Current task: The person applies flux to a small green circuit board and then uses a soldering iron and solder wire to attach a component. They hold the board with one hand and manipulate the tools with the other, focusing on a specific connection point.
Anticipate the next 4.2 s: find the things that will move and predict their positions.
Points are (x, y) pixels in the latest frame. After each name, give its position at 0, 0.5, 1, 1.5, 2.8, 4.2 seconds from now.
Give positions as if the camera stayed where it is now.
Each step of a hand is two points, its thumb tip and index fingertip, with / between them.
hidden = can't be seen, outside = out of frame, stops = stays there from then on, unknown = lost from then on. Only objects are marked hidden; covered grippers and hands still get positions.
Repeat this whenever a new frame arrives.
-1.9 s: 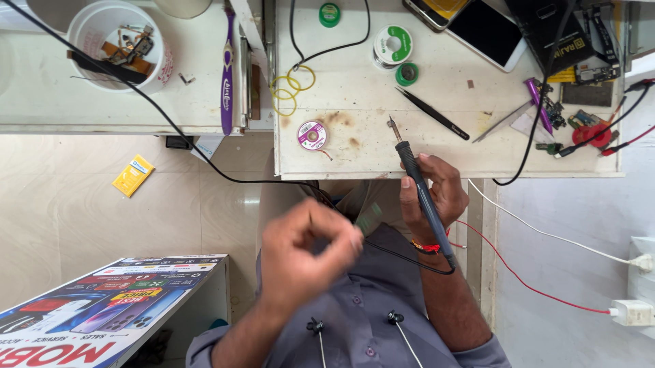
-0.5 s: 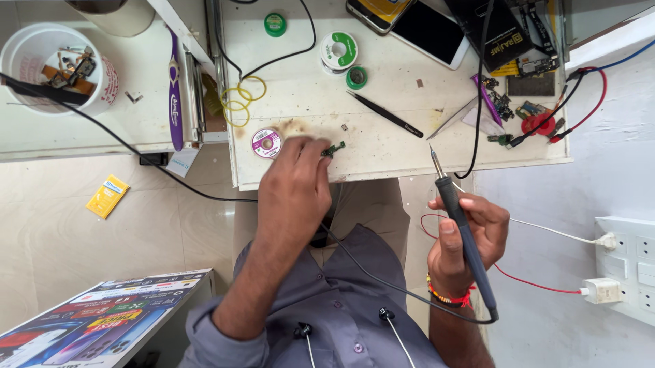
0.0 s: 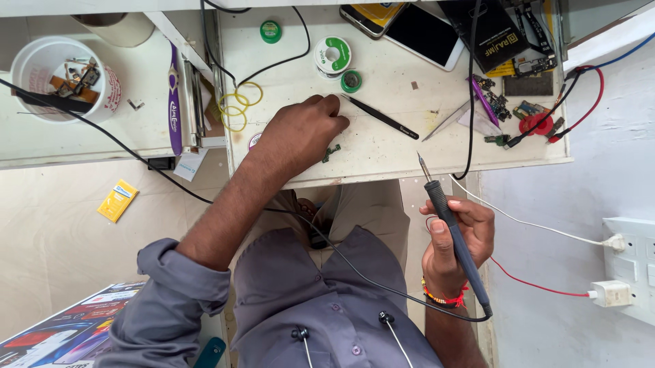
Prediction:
grey soldering iron: (453, 227) (457, 225) (446, 223) (441, 226) (423, 226) (422, 224)
left hand: (323, 133)/(335, 128) (321, 129)/(320, 126) (328, 136)/(328, 129) (313, 134)/(313, 127) (321, 252)/(325, 242) (336, 266)/(323, 249)
right hand: (436, 220)/(457, 204) (441, 217)/(461, 202) (431, 217)/(449, 200) (426, 219)/(444, 202) (407, 217)/(425, 202) (407, 217)/(425, 200)

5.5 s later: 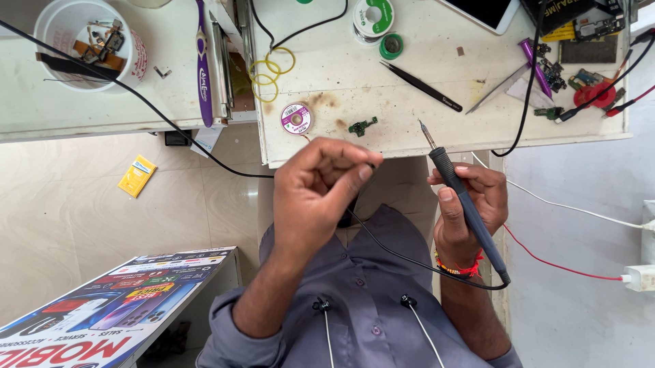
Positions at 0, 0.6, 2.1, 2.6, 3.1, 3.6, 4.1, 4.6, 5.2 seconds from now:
grey soldering iron: (462, 197) (453, 171) (437, 206) (437, 197) (436, 191) (433, 174) (430, 173) (448, 194) (495, 194)
tiny metal connector component: (372, 166) hidden (380, 200) (383, 199) (384, 197) (397, 198) hidden hidden (448, 178)
left hand: (364, 169)/(360, 160) (347, 120)/(351, 100) (369, 200)/(347, 147) (365, 201)/(350, 158) (367, 199)/(354, 164) (387, 204)/(392, 183) (386, 205)/(395, 194) (387, 207)/(390, 197) (358, 133)/(353, 119)
right hand: (444, 187)/(464, 172) (436, 161)/(455, 144) (377, 210)/(422, 204) (388, 207)/(430, 182) (391, 200)/(428, 176) (404, 199)/(425, 165) (404, 200)/(422, 162) (406, 201)/(428, 167) (454, 178)/(488, 164)

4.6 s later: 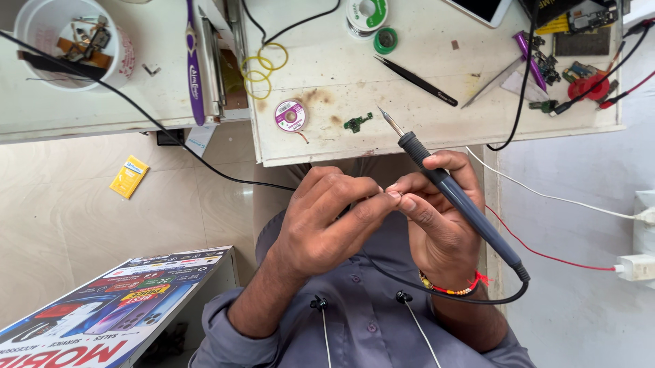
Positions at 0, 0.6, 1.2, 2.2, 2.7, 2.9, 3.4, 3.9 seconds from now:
grey soldering iron: (450, 190) (497, 190) (469, 179) (422, 169) (420, 168) (420, 169) (419, 165) (417, 164)
small green circuit board: (357, 122) (362, 118) (367, 128) (361, 166) (362, 171) (362, 171) (363, 178) (364, 179)
tiny metal connector component: hidden (448, 175) (425, 163) (369, 158) (369, 164) (369, 164) hidden hidden
left hand: (389, 205)/(392, 194) (357, 131)/(352, 116) (367, 142)/(357, 116) (362, 182)/(361, 144) (363, 186)/(365, 150) (363, 186)/(364, 150) (362, 184)/(366, 152) (365, 186)/(370, 152)
right hand: (408, 198)/(429, 163) (454, 175)/(489, 160) (426, 165)/(453, 150) (373, 165)/(403, 138) stops

